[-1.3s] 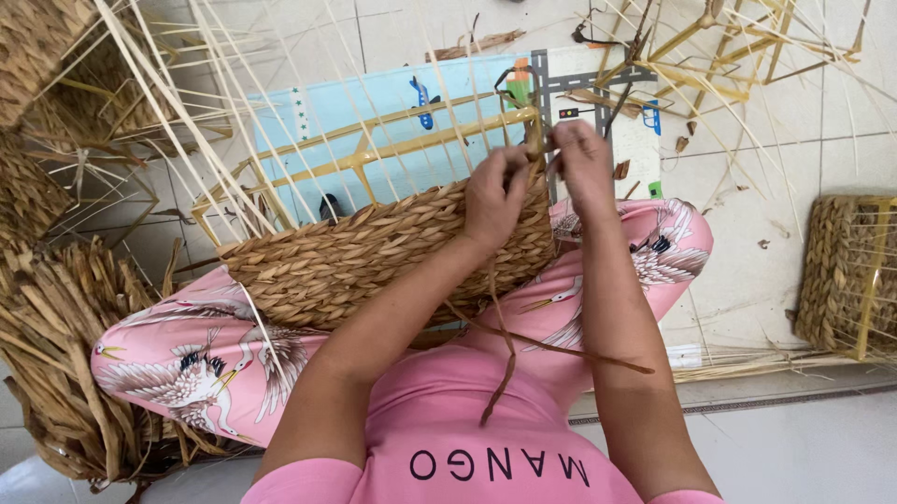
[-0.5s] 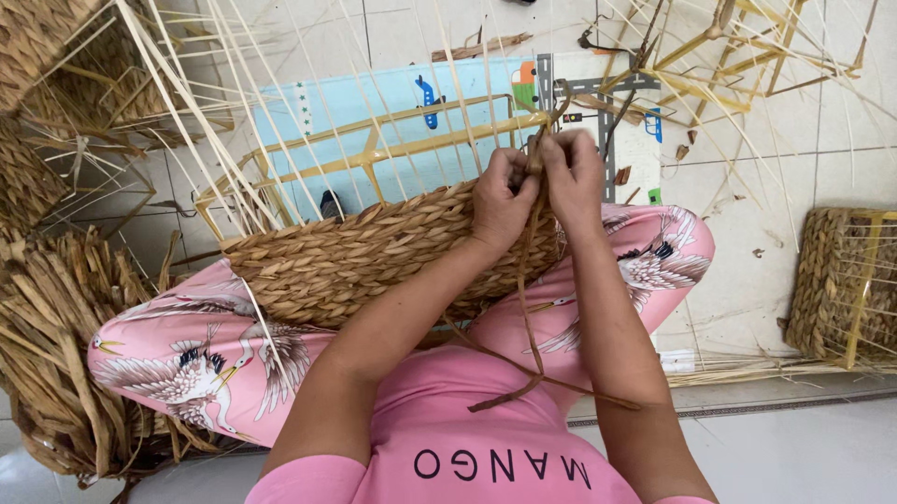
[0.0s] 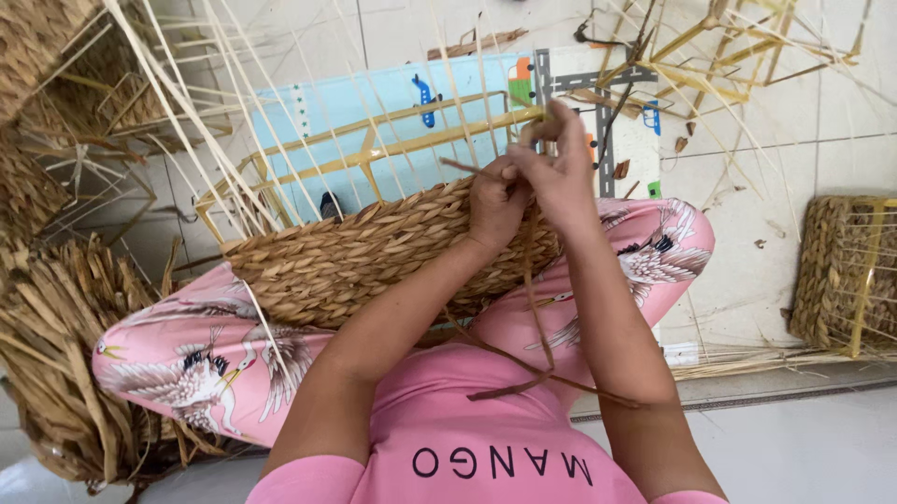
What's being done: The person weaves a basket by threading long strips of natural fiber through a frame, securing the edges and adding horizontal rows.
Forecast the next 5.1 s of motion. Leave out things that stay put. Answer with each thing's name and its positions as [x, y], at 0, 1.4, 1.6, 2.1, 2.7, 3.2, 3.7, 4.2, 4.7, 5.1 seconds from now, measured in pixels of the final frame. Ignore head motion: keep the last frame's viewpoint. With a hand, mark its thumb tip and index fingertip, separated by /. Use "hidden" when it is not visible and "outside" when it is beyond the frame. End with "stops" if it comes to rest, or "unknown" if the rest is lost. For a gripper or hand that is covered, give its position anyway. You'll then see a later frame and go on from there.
partly woven basket on yellow frame: [392, 239] [390, 239] [393, 237] [384, 237] [398, 232] [388, 232] [390, 228] [385, 227] [385, 228] [419, 223]
brown fiber weaving strands: [530, 266] [433, 171] [424, 179] [527, 217] [419, 133] [498, 177] [412, 165] [446, 161] [440, 132] [458, 189]
left hand: [530, 174]/[530, 169] [501, 159]/[499, 155] [499, 167]/[499, 162] [522, 170]/[524, 148] [362, 108]/[266, 82] [475, 197]/[482, 186] [483, 159]/[485, 163] [505, 144]/[500, 147] [476, 165]/[489, 135] [422, 217]/[407, 209]
right hand: [516, 150]/[550, 103] [539, 183]/[529, 168] [539, 175]/[532, 159] [540, 159]/[536, 152] [521, 159]/[529, 152] [527, 145]/[524, 140] [529, 137]/[544, 130] [522, 170]/[520, 160] [508, 162]/[505, 155] [503, 141]/[502, 135]

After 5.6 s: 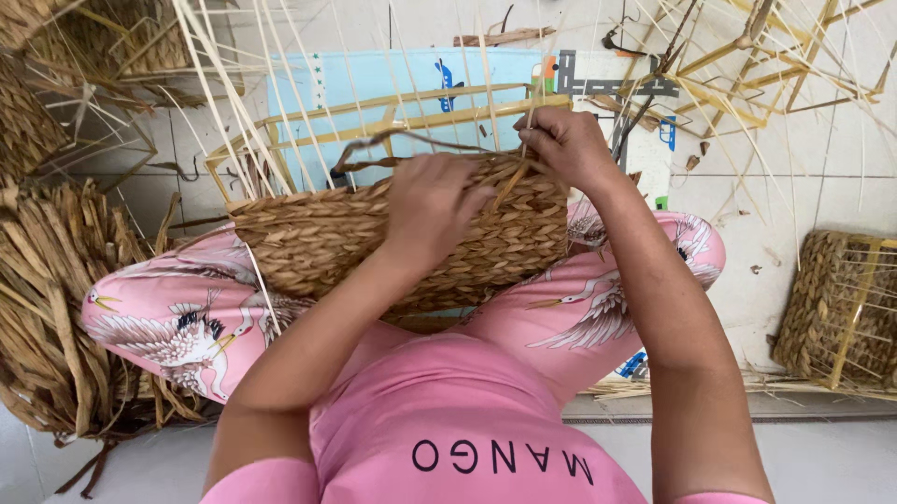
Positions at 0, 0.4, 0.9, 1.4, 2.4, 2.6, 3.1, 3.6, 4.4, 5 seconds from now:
partly woven basket on yellow frame: [381, 210] [430, 226] [419, 208] [404, 211] [396, 217] [402, 209] [399, 216] [410, 214] [405, 231] [388, 222]
brown fiber weaving strands: [442, 144] [493, 149] [453, 146] [434, 139] [491, 171] [492, 179] [494, 162] [440, 146] [429, 157] [391, 143]
left hand: [489, 193]/[475, 166] [464, 176]/[470, 143] [404, 154]/[409, 154] [477, 214]/[490, 201] [482, 161]/[478, 132] [480, 167]/[483, 165] [469, 165]/[472, 151] [400, 135]/[398, 135] [464, 144]/[472, 126] [451, 168]/[454, 136]
right hand: [523, 137]/[520, 132] [522, 136]/[522, 133] [507, 162]/[511, 154] [514, 145]/[521, 138] [509, 167]/[515, 157] [510, 140]/[522, 136] [512, 142]/[523, 144] [496, 166]/[495, 157] [496, 154]/[506, 151] [498, 158]/[494, 151]

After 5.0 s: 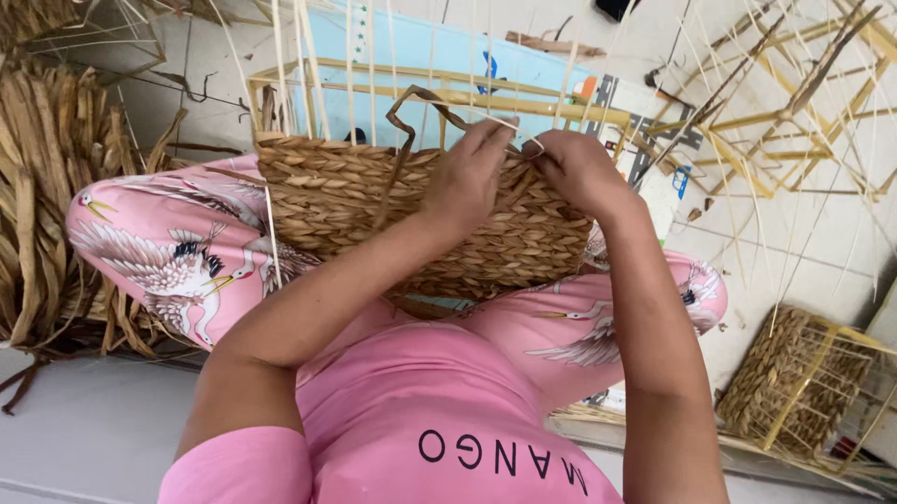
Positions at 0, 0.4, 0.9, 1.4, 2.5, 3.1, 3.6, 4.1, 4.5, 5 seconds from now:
partly woven basket on yellow frame: [416, 196] [446, 203] [445, 201] [450, 203] [461, 204] [459, 234] [459, 206] [436, 209] [433, 210] [449, 192]
brown fiber weaving strands: [446, 115] [497, 218] [497, 218] [497, 218] [497, 218] [497, 218] [497, 218] [497, 218] [497, 218] hidden
long tan fiber strip: hidden hidden hidden hidden hidden hidden hidden hidden [80, 220] [411, 190]
left hand: [500, 154]/[511, 123] [435, 163]/[444, 145] [433, 165]/[432, 135] [426, 122]/[418, 113] [287, 210]/[288, 210] [455, 194]/[457, 187] [99, 229]/[100, 228] [175, 261]/[164, 269] [89, 235]/[89, 244] [362, 188]/[376, 175]
right hand: [540, 157]/[537, 149] [552, 141]/[554, 93] [567, 162]/[570, 128] [568, 167]/[571, 138] [581, 162]/[582, 151] [577, 173]/[572, 169] [607, 173]/[619, 163] [553, 179]/[553, 173] [553, 175]/[553, 167] [540, 175]/[521, 162]

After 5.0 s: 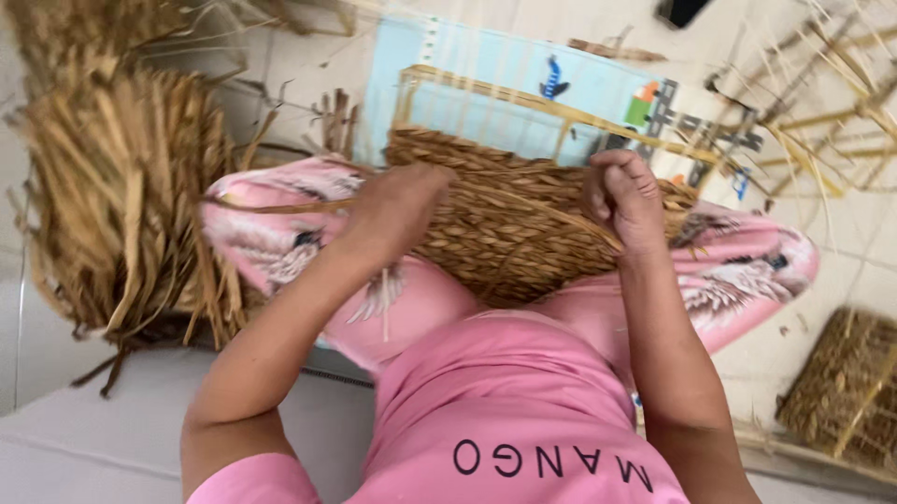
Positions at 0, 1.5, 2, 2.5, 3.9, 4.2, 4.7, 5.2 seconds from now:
partly woven basket on yellow frame: [526, 193] [521, 200] [518, 202] [511, 201] [515, 200] [504, 197] [506, 196] [537, 211]
brown fiber weaving strands: hidden [601, 201] [592, 192] [585, 176] [529, 125] [499, 124] [579, 181] [561, 168]
long tan fiber strip: [484, 192] [470, 207] [476, 208] [466, 189] hidden hidden hidden hidden
left hand: [439, 189]/[453, 176] [604, 184]/[608, 179] [592, 207]/[594, 200] [561, 178]/[573, 163] [619, 203]/[628, 204] [572, 164]/[580, 158] [566, 195]/[575, 181] [553, 166]/[557, 155]
right hand: [615, 177]/[591, 165] [626, 206]/[622, 193] [624, 172]/[626, 169] [624, 167]/[630, 159] [601, 174]/[607, 168] [605, 182]/[604, 171] [608, 160]/[606, 154] [582, 176]/[587, 163]

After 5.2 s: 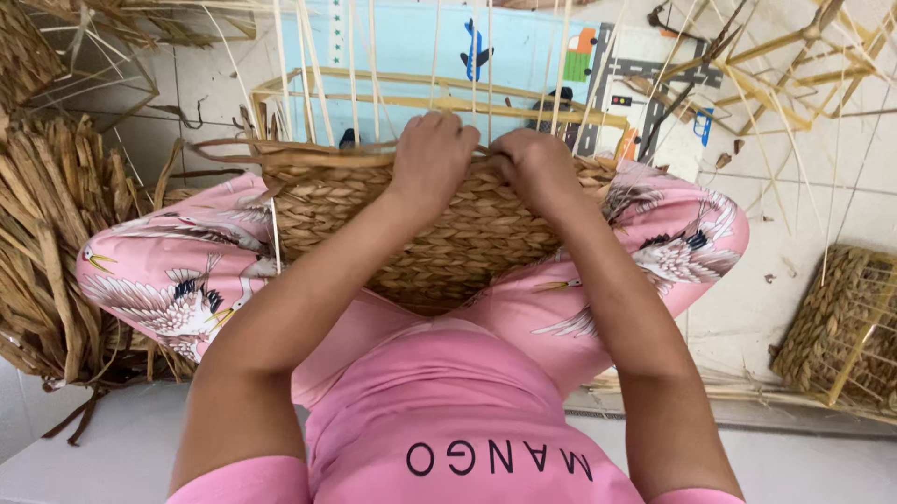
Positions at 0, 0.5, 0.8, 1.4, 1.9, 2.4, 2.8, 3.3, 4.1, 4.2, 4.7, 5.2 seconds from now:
partly woven basket on yellow frame: [448, 203] [420, 195] [419, 196] [450, 207] [453, 208] [446, 205] [452, 203] [453, 207] [442, 202] [443, 199] [440, 199] [433, 192]
brown fiber weaving strands: [479, 151] [442, 107] [448, 99] [452, 87] [390, 142] [409, 152] [472, 152] [399, 122] [439, 150] [466, 179] [466, 194] [469, 177]
left hand: [461, 153]/[462, 142] [504, 166]/[507, 160] [501, 162]/[508, 156] [486, 106]/[489, 106] [483, 146]/[479, 113] [487, 211]/[468, 158] [441, 161]/[451, 141] [444, 200]/[459, 174] [486, 122]/[478, 120] [430, 118]/[451, 131] [441, 162]/[448, 141] [457, 198]/[457, 196]
right hand: [494, 160]/[496, 146] [523, 162]/[526, 155] [523, 172]/[525, 163] [508, 163]/[510, 154] [495, 166]/[488, 151] [504, 146]/[500, 139] [500, 145]/[512, 137] [473, 151]/[482, 148] [491, 167]/[492, 159] [490, 156]/[491, 150] [476, 162]/[473, 153] [479, 143]/[477, 136]

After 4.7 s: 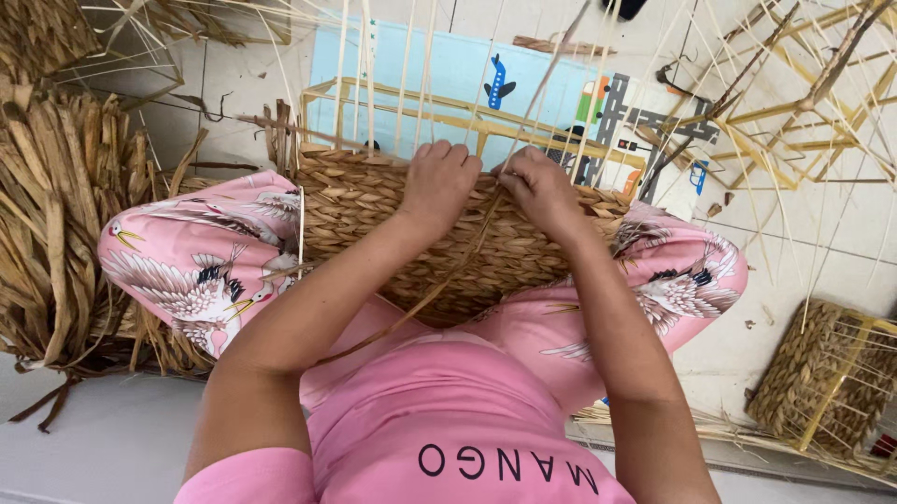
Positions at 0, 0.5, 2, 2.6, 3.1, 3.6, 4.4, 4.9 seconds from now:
brown fiber weaving strands: [488, 210] [490, 195] [463, 87] [481, 89] [481, 93] [533, 142] [478, 162] [451, 218]
left hand: [467, 177]/[477, 159] [477, 213]/[477, 211] [480, 142]/[476, 138] [468, 159]/[470, 145] [472, 163]/[471, 146] [456, 177]/[461, 172] [436, 177]/[429, 173] [360, 168]/[383, 186]
right hand: [500, 180]/[499, 172] [504, 163]/[502, 157] [491, 168]/[492, 171] [492, 184]/[487, 176] [495, 177]/[492, 160] [500, 167]/[506, 156] [439, 227]/[424, 204] [505, 174]/[501, 155]

